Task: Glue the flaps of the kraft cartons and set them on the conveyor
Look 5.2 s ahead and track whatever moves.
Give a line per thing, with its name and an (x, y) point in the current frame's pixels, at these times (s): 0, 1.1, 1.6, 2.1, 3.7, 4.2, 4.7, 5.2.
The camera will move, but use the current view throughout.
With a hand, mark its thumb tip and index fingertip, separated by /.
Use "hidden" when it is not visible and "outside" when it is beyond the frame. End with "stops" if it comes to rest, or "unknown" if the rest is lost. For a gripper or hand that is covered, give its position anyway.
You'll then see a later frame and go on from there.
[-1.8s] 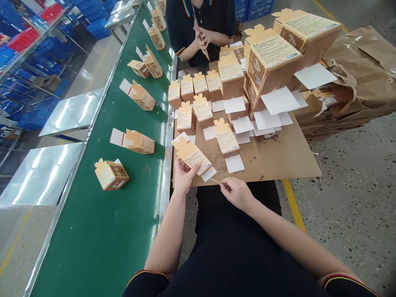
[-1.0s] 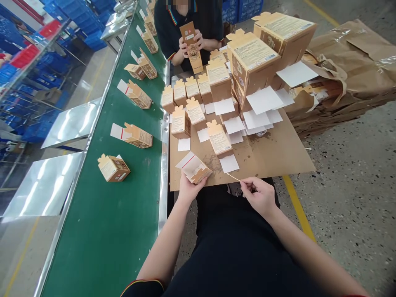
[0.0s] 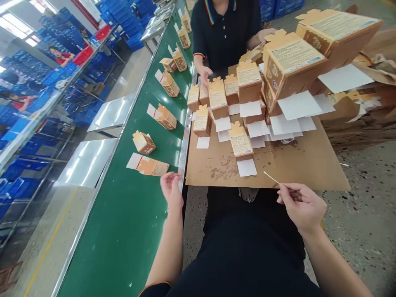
thin glue swab: (272, 178) (293, 142) (240, 175) (248, 170) (269, 169) (289, 171) (300, 142) (291, 140)
printed kraft carton: (241, 142) (212, 157) (219, 153) (225, 156) (141, 159) stops
printed kraft carton: hidden hidden hidden hidden (184, 123) (180, 124) (198, 157) (201, 158)
left hand: (177, 174)/(172, 173) (218, 167)/(211, 155) (227, 165)/(216, 155) (230, 170)/(216, 157) (159, 172)/(135, 177) (174, 138)/(171, 137) (204, 186)/(209, 180) (203, 160)/(198, 154)
right hand: (280, 183)/(278, 186) (293, 136)/(301, 145) (246, 180)/(244, 185) (253, 176)/(252, 179) (276, 175)/(276, 179) (298, 177)/(294, 179) (303, 146)/(305, 151) (292, 137)/(298, 145)

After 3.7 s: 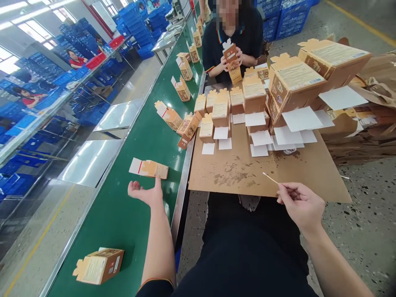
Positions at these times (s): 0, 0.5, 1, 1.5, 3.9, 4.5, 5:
thin glue swab: (271, 178) (291, 181) (301, 153) (292, 151) (263, 181) (297, 179) (304, 183)
printed kraft carton: (189, 130) (186, 130) (201, 162) (204, 163) (168, 168) (166, 154) (166, 154)
left hand: (161, 176)/(137, 179) (179, 144)/(175, 142) (206, 192)/(211, 186) (206, 166)/(201, 159) (185, 170)/(163, 163) (184, 163)/(176, 158) (211, 127)/(210, 127)
right hand: (278, 183)/(278, 188) (300, 187)/(296, 189) (303, 158)/(306, 162) (293, 148)/(299, 156) (267, 184)/(266, 191) (302, 185)/(302, 190) (313, 191)/(311, 195)

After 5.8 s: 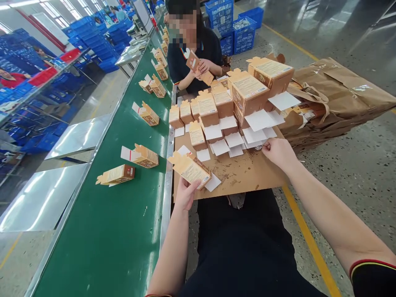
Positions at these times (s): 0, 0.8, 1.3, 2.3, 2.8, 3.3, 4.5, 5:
thin glue swab: (261, 146) (220, 190) (233, 182) (241, 177) (259, 172) (270, 157) (220, 189) (229, 181)
printed kraft carton: (191, 168) (197, 168) (204, 173) (131, 184) (147, 129) stops
printed kraft carton: (197, 136) (197, 136) (197, 136) (197, 136) (197, 136) (178, 143) (203, 169) (203, 170)
left hand: (198, 179)/(190, 168) (206, 180)/(194, 170) (214, 185)/(195, 175) (148, 187)/(122, 191) (178, 128)/(178, 131) (179, 150)/(178, 144) (211, 181)/(197, 170) (213, 184)/(198, 172)
right hand: (264, 147)/(266, 150) (225, 192)/(226, 198) (239, 186)/(238, 191) (247, 180)/(248, 186) (265, 176)/(266, 181) (274, 159)/(275, 163) (225, 191)/(225, 197) (235, 185)/(235, 190)

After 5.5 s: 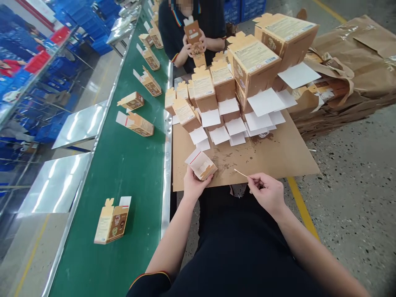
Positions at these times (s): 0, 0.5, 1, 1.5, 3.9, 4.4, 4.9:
thin glue swab: (241, 174) (247, 167) (265, 164) (281, 153) (255, 173) (257, 170) (277, 135)
printed kraft carton: (202, 165) (130, 173) (129, 114) stops
printed kraft carton: hidden hidden hidden (173, 157) hidden (114, 178) (114, 178)
printed kraft carton: (186, 116) (186, 116) (186, 116) (186, 116) (186, 116) (186, 116) (191, 135)
left hand: (211, 175)/(197, 163) (152, 169)/(130, 174) unknown
right hand: (248, 177)/(248, 184) (253, 171)/(253, 175) (272, 170)/(272, 172) (285, 156)/(286, 161) (262, 177)/(260, 181) (264, 174)/(264, 177) (280, 141)/(281, 143)

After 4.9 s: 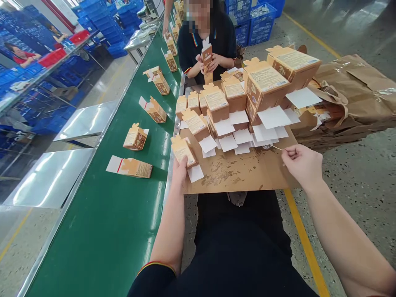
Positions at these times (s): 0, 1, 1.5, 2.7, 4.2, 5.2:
thin glue swab: (278, 148) (225, 189) (237, 181) (262, 175) (281, 157) (273, 158)
printed kraft carton: (202, 139) (210, 165) (215, 168) (155, 112) stops
printed kraft carton: (216, 102) (216, 102) (216, 102) (216, 102) (170, 136) (198, 164)
right hand: (281, 154)/(282, 156) (230, 193)/(229, 199) (243, 186)/(242, 192) (270, 180)/(267, 183) (283, 160)/(285, 167) (277, 161)/(277, 165)

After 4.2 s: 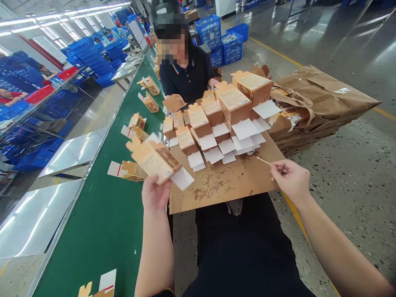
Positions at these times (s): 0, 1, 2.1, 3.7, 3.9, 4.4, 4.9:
thin glue swab: (264, 161) (259, 162) (234, 186) (258, 150) (256, 150) (268, 153) (281, 164)
printed kraft carton: (155, 158) (187, 180) (202, 184) (138, 195) (139, 192) (133, 180) (133, 180)
printed kraft carton: hidden hidden hidden (187, 106) (187, 106) (187, 106) (182, 100)
left hand: (160, 171)/(161, 161) (197, 190)/(188, 182) (213, 197)/(194, 187) (158, 196)/(134, 197) (158, 196)/(134, 196) (151, 135)/(153, 135) (179, 97)/(175, 100)
right hand: (265, 163)/(270, 169) (262, 165)/(263, 169) (239, 190)/(240, 194) (260, 152)/(259, 153) (260, 152)/(259, 153) (274, 159)/(276, 159) (286, 171)/(289, 172)

